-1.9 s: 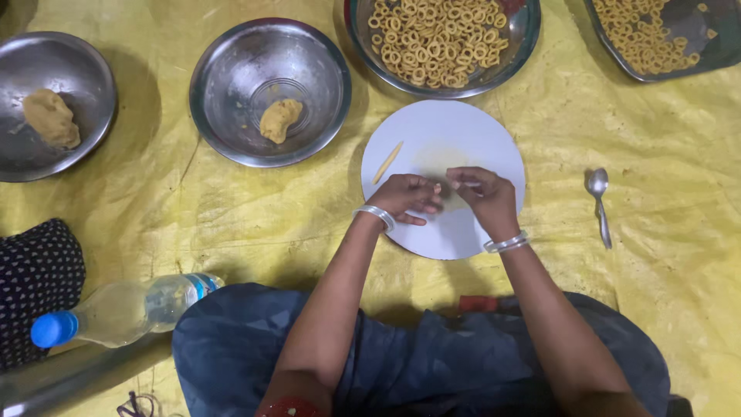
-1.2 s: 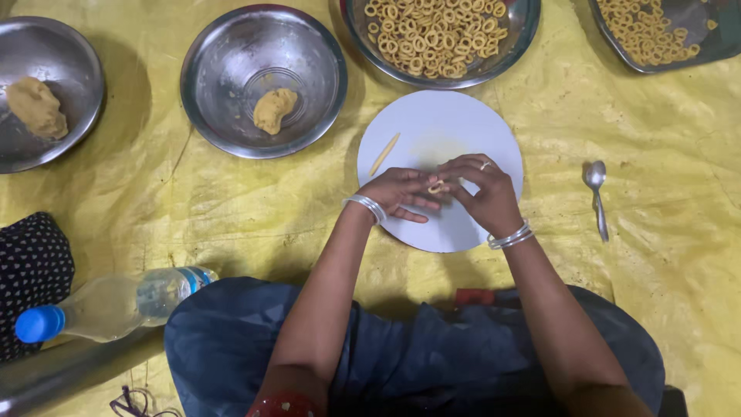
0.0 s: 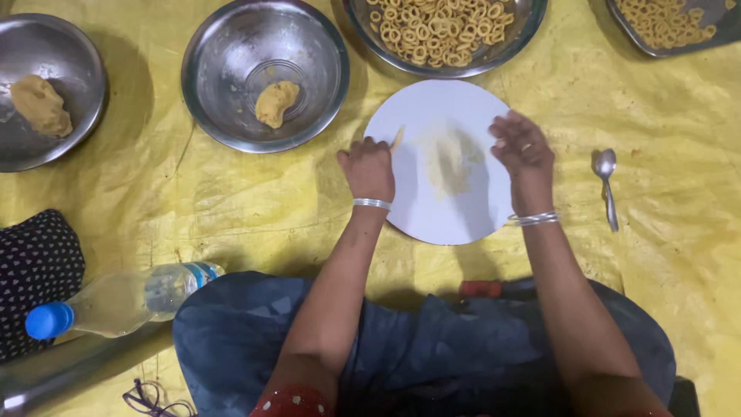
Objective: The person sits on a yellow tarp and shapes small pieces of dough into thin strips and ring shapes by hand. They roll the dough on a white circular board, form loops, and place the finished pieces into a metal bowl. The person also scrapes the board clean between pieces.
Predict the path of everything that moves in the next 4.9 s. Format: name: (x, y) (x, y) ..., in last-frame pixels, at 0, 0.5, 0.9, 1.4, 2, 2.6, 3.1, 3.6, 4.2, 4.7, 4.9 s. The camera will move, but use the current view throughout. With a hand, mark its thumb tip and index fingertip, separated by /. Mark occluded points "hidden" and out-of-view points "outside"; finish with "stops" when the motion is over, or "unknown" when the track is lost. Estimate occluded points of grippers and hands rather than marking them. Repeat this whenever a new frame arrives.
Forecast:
thin dough strip: (397, 139) (410, 162) (406, 145) (402, 125) hidden hidden (427, 190) (419, 176) (410, 161) (415, 143) (394, 180)
left hand: (379, 154)/(382, 153) (384, 169)/(367, 133) (383, 177)/(364, 136) (362, 156)/(368, 136) (363, 175)/(372, 133) (364, 166)/(370, 127) (365, 162)/(368, 124) stops
right hand: (497, 144)/(508, 114) (400, 221)/(426, 166) (407, 184)/(432, 134) (396, 101)/(434, 52) (396, 107)/(442, 70) (397, 129)/(427, 78) (409, 212)/(430, 166) (415, 158)/(451, 116) (427, 166)/(455, 120) (428, 120)/(474, 82) (419, 186)/(459, 141)

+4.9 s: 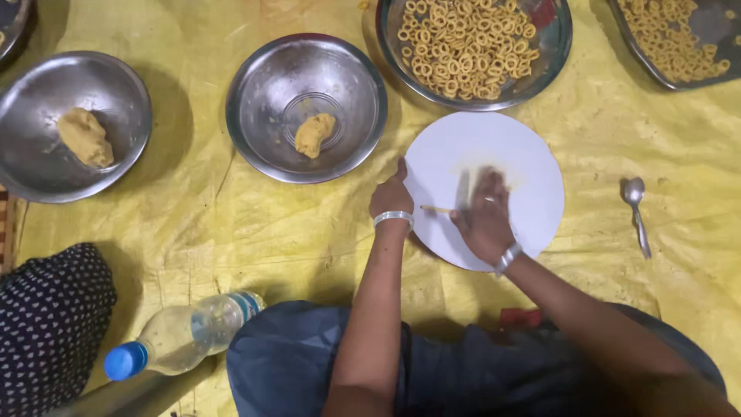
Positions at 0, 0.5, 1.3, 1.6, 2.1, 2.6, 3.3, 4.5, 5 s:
thin dough strip: (442, 211) (458, 155) (463, 165) (456, 202) (466, 174) (489, 172) (510, 175) (490, 192) (480, 195)
right hand: (450, 214)/(489, 170) (460, 136)/(499, 103) (469, 167)/(490, 116) (457, 237)/(470, 187) (461, 185)/(478, 136) (441, 172)/(464, 128) (438, 159)/(469, 124) (437, 196)/(461, 147) (450, 209)/(473, 162)

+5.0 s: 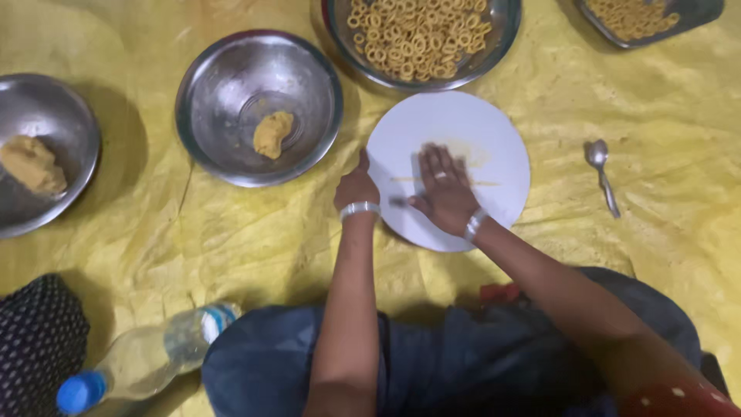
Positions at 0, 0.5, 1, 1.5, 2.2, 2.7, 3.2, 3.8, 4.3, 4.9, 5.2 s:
thin dough strip: (445, 181) (438, 159) (450, 188) (449, 188) (441, 176) (440, 163) (443, 173) (435, 177) (441, 177) (428, 169) (429, 170)
left hand: (362, 178)/(364, 146) (357, 166)/(354, 153) (389, 176)/(390, 175) (392, 181)/(396, 180) (428, 178)/(417, 181) (438, 161)/(433, 144) (448, 179)/(448, 162) (436, 180)/(436, 171) (442, 188)/(442, 183) (447, 201)/(440, 198) (445, 201)/(441, 190)
right hand: (418, 198)/(437, 147) (446, 124)/(478, 87) (528, 159)/(537, 141) (495, 189)/(495, 183) (487, 182)/(490, 174) (471, 176)/(474, 169) (467, 185)/(460, 178) (450, 199)/(448, 184) (451, 191)/(456, 171) (456, 193)/(446, 184) (455, 196)/(447, 189)

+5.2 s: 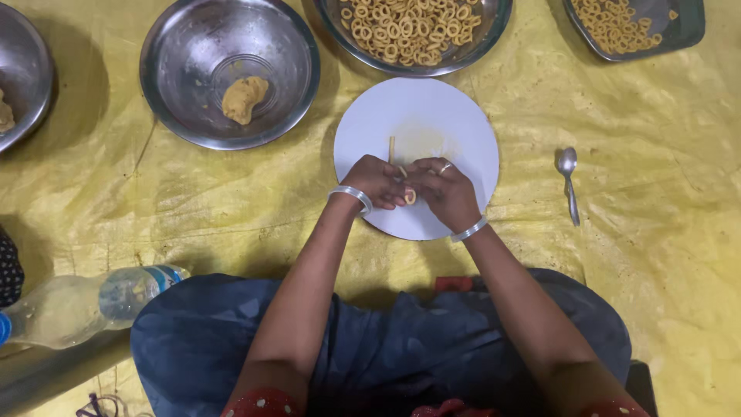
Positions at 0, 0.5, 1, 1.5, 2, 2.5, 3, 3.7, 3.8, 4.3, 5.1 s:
thin dough strip: (395, 158) (394, 152) (394, 151) (412, 180) (409, 169) (412, 163) (413, 171) (414, 166) (413, 165) (411, 165) (419, 164)
small dough ring: (410, 197) (413, 187) (412, 188) (403, 166) hidden hidden hidden hidden hidden hidden hidden
left hand: (408, 191)/(407, 180) (410, 184)/(412, 171) (413, 182)/(412, 165) (403, 148)/(409, 141) (393, 118)/(394, 122) (398, 155)/(402, 154) (409, 161)/(409, 155) (413, 174)/(406, 139) (412, 176)/(405, 140) (412, 179)/(405, 145) (415, 184)/(415, 155)
right hand: (418, 187)/(410, 178) (426, 179)/(417, 171) (430, 176)/(421, 170) (423, 179)/(421, 174) (431, 176)/(427, 167) (432, 169)/(432, 157) (425, 173)/(423, 164) (417, 175)/(423, 160) (418, 175)/(423, 161) (419, 176)/(421, 166) (434, 176)/(425, 174)

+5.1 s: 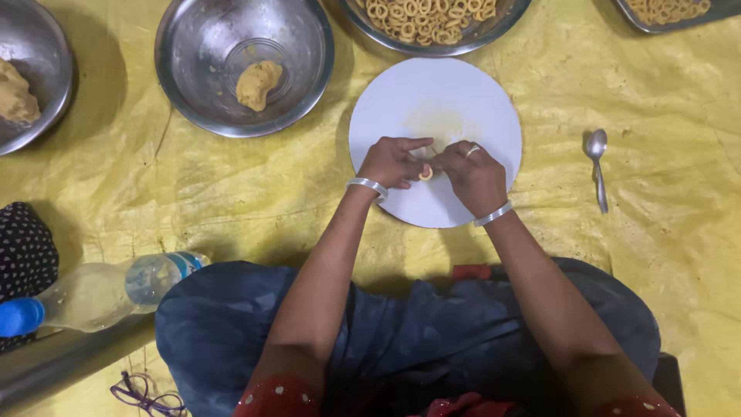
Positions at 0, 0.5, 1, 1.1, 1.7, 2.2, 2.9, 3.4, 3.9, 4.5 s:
thin dough strip: (432, 152) (424, 152) (417, 153) (436, 158) (423, 168) (438, 154) (435, 163) (432, 171) (426, 171) (427, 164)
small dough ring: (426, 173) (424, 163) (428, 174) (444, 198) hidden hidden hidden hidden hidden hidden
left hand: (427, 172)/(428, 142) (424, 158)/(422, 142) (424, 159)/(421, 146) (420, 155)/(419, 147) (415, 167)/(418, 172) (428, 156)/(432, 161) (431, 155)/(430, 161) (434, 170)/(429, 174) (429, 168)/(427, 172) (423, 156)/(429, 165)
right hand: (446, 164)/(437, 162) (442, 168)/(438, 160) (435, 177)/(435, 171) (449, 193)/(449, 190) (443, 181)/(435, 170) (447, 155)/(445, 147) (444, 164)/(438, 152) (440, 167)/(436, 142) (436, 169)/(434, 162) (454, 161)/(449, 144)

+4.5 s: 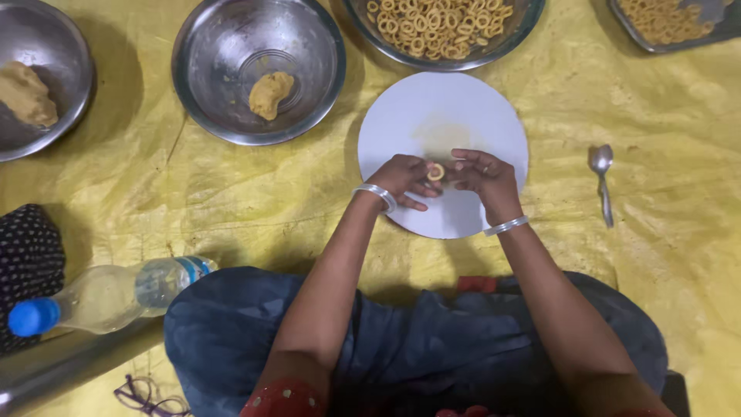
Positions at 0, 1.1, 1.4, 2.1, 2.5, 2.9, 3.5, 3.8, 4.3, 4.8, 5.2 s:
lump of yellow dough: (270, 95) (270, 95) (270, 95) (270, 95) (278, 83) (278, 65) (449, 192) (453, 177) (466, 171) (485, 173) (477, 168)
small piece of yellow dough: hidden hidden hidden hidden hidden hidden hidden hidden hidden (381, 122) (282, 73)
left hand: (432, 165)/(437, 173) (435, 168)/(433, 167) (429, 154)/(428, 150) (361, 115)/(357, 102) (299, 110)/(254, 67) (289, 83)/(269, 65) (442, 180)/(421, 187) (461, 193)/(435, 158) (458, 143)/(452, 146) (362, 92)/(359, 94) (318, 85)/(303, 72)
right hand: (462, 170)/(458, 154) (453, 167)/(437, 168) (452, 172)/(439, 169) (451, 173)/(449, 156) (453, 171)/(450, 158) (457, 165)/(454, 155) (439, 198)/(460, 139) (437, 204)/(451, 153) (454, 177)/(472, 148) (493, 166)/(490, 146) (484, 159)/(496, 138)

